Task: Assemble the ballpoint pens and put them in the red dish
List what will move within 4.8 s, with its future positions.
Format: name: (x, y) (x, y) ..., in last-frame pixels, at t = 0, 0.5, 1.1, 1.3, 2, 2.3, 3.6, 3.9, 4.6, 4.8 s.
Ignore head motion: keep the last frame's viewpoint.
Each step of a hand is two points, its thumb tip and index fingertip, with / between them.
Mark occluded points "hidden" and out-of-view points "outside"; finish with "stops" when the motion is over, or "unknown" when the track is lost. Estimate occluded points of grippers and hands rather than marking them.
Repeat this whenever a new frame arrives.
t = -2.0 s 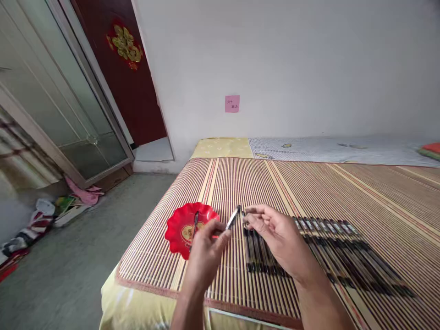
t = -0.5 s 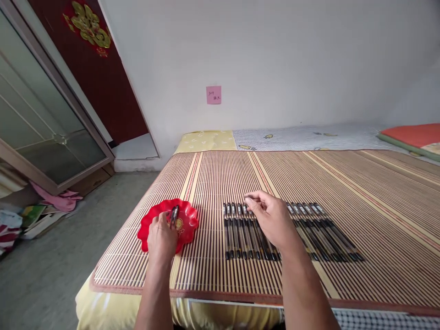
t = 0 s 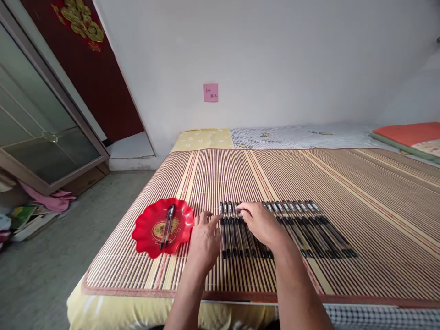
clear pen barrel with black grip: (223, 238) (223, 238) (214, 230) (211, 232) hidden hidden (211, 215) (199, 211) (186, 209) (188, 208)
thin black ink refill: hidden hidden hidden hidden (221, 237) (221, 237) (221, 237) (220, 236) (212, 223) (211, 213)
left hand: (216, 228)/(222, 216) (219, 234)/(216, 220) (210, 237)/(211, 235) (217, 231)/(217, 234) (211, 232)/(214, 237) (213, 235)/(215, 241) (214, 221)/(218, 217) (202, 213)/(204, 214) (196, 210)/(196, 217) (203, 213)/(203, 215)
right hand: (242, 210)/(232, 211) (241, 210)/(236, 216) (238, 212)/(233, 221) (229, 212)/(230, 220) (234, 200)/(233, 204) (233, 202)/(231, 206) (217, 206)/(214, 208) (224, 223)/(226, 230) (212, 221)/(215, 228) (211, 210)/(212, 216)

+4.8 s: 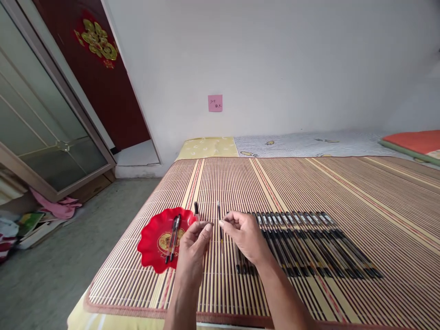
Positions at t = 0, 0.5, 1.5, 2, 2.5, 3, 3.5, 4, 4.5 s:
clear pen barrel with black grip: (197, 220) (207, 228) (226, 233) (227, 234) (226, 236) (231, 241) (230, 244) (237, 245) (241, 253)
thin black ink refill: (220, 225) (230, 222) (269, 204) (270, 207) (268, 209) (260, 217) (239, 217) hidden hidden
left hand: (213, 225)/(211, 227) (230, 236)/(226, 236) (225, 231)/(229, 237) (225, 230)/(230, 236) (225, 232)/(228, 233) (235, 242)/(237, 241) (231, 235)/(238, 241) (239, 241)/(247, 251) (247, 255)/(244, 257)
right hand: (220, 221)/(221, 228) (238, 205)/(231, 210) (295, 190)/(290, 193) (293, 191)/(288, 192) (293, 193)/(285, 192) (272, 199)/(262, 193) (255, 203)/(242, 196) (249, 210)/(243, 210) (253, 207)/(240, 209)

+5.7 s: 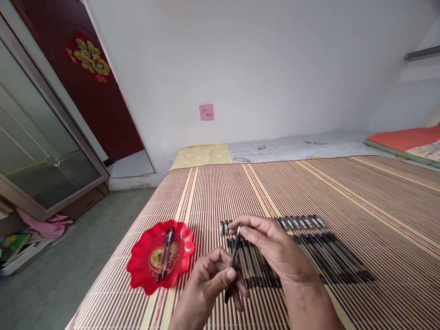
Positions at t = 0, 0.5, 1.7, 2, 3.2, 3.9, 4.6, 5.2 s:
clear pen barrel with black grip: (232, 266) (244, 257) (161, 245) (169, 247) (210, 249) (176, 243) (169, 247) (167, 248)
clear and black pen cap: (222, 228) (222, 228) hidden hidden (225, 223) (184, 226) (172, 236) (168, 239)
left hand: (236, 268)/(234, 275) (240, 262)/(232, 269) (181, 241)/(182, 244) (189, 243)/(190, 248) (216, 251)/(218, 256) (183, 244)/(179, 250) (169, 252)/(168, 256) (171, 254)/(167, 255)
right hand: (239, 226)/(231, 227) (239, 222)/(232, 224) (222, 242)/(214, 244) (220, 244)/(216, 245) (224, 223)/(221, 217) (223, 223)/(222, 214) (220, 228)/(217, 223) (219, 229)/(216, 224)

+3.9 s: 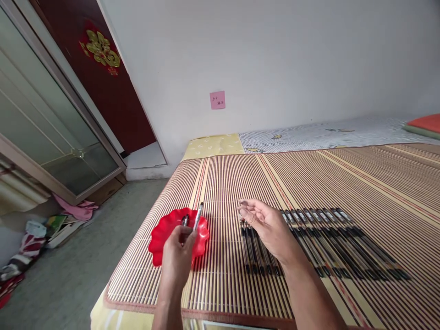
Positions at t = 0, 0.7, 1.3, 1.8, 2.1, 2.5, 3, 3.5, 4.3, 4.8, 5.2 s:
clear pen barrel with black grip: (195, 227) (185, 231) (183, 232) (183, 232) (184, 232) (184, 231) (184, 235) stops
clear and black pen cap: (199, 213) (187, 222) (183, 224) stops
clear pen barrel with black grip: (245, 251) (245, 251) (245, 251) (245, 251) (245, 251) (245, 251) (245, 251) (245, 251) (245, 251) (238, 242) (234, 233)
left hand: (199, 230)/(195, 235) (185, 237)/(184, 240) (187, 238)/(183, 239) (187, 237)/(183, 238) (178, 239)/(179, 236) (177, 237)/(177, 234) (180, 235)/(181, 234) (213, 227)/(209, 225) (242, 243)/(234, 231) (232, 245)/(229, 232) (233, 239)/(232, 233)
right hand: (240, 211)/(237, 202) (236, 216)/(232, 211) (236, 216)/(232, 212) (238, 216)/(233, 212) (240, 215)/(235, 211) (243, 214)/(238, 210) (241, 215)/(235, 212) (313, 188)/(306, 189) (314, 186)/(308, 187) (309, 187)/(303, 186) (305, 188)/(299, 187)

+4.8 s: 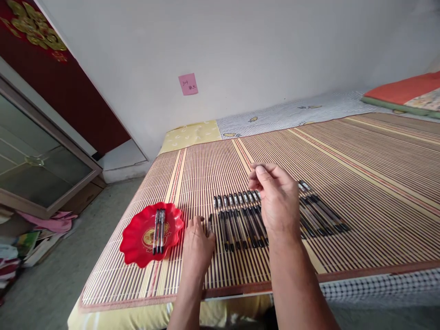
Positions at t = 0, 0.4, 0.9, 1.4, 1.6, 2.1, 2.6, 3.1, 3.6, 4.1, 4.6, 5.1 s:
clear pen barrel with black grip: (209, 228) (203, 221) (204, 218) (203, 220) (195, 220) (183, 222) (185, 228) (200, 225) (197, 226) (198, 226) (198, 233) (196, 248)
thin black ink refill: (222, 231) (222, 231) (222, 231) (209, 230) (204, 223) (204, 217) (208, 216) (226, 192) (222, 197) (206, 208) hidden hidden
left hand: (206, 232)/(203, 220) (205, 226)/(205, 220) (212, 226)/(199, 214) (206, 231)/(205, 226) (204, 227)/(201, 222) (208, 222)/(199, 213) (186, 213)/(205, 210) (206, 220)/(214, 221) (206, 223)/(210, 219) (201, 219)/(212, 225) (205, 221)/(215, 230) (201, 228)/(214, 243)
right hand: (256, 167)/(252, 167) (253, 169)/(248, 169) (252, 169)/(246, 169) (250, 169)/(244, 170) (247, 171)/(242, 172) (205, 197)/(200, 199) (213, 191)/(209, 194) (248, 169)/(244, 173) (241, 173)/(238, 174) (213, 191)/(204, 190) (204, 204)/(202, 209) (203, 215)/(196, 224)

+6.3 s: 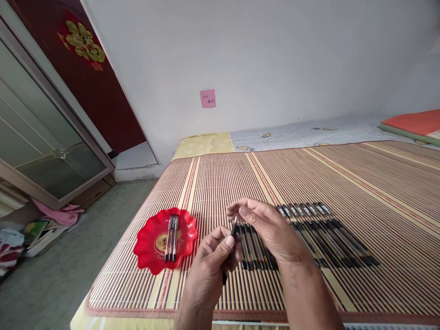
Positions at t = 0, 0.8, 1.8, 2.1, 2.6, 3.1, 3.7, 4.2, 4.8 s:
clear pen barrel with black grip: (230, 250) (231, 251) (196, 241) (198, 241) (214, 235) (220, 234) (214, 235) (194, 238) (193, 236)
clear and black pen cap: hidden hidden hidden hidden (240, 196) (231, 202) (218, 214) (196, 213) (192, 212)
left hand: (235, 234)/(235, 243) (237, 234)/(236, 244) (199, 223)/(197, 226) (200, 222)/(202, 227) (219, 228)/(219, 232) (226, 229)/(227, 234) (217, 226)/(211, 229) (198, 222)/(196, 229) (193, 224)/(195, 222)
right hand: (237, 209)/(230, 213) (232, 216)/(231, 223) (228, 223)/(222, 227) (221, 231)/(216, 237) (241, 195)/(239, 184) (232, 200)/(228, 191) (218, 211)/(214, 204) (224, 207)/(222, 203) (197, 251)/(198, 255)

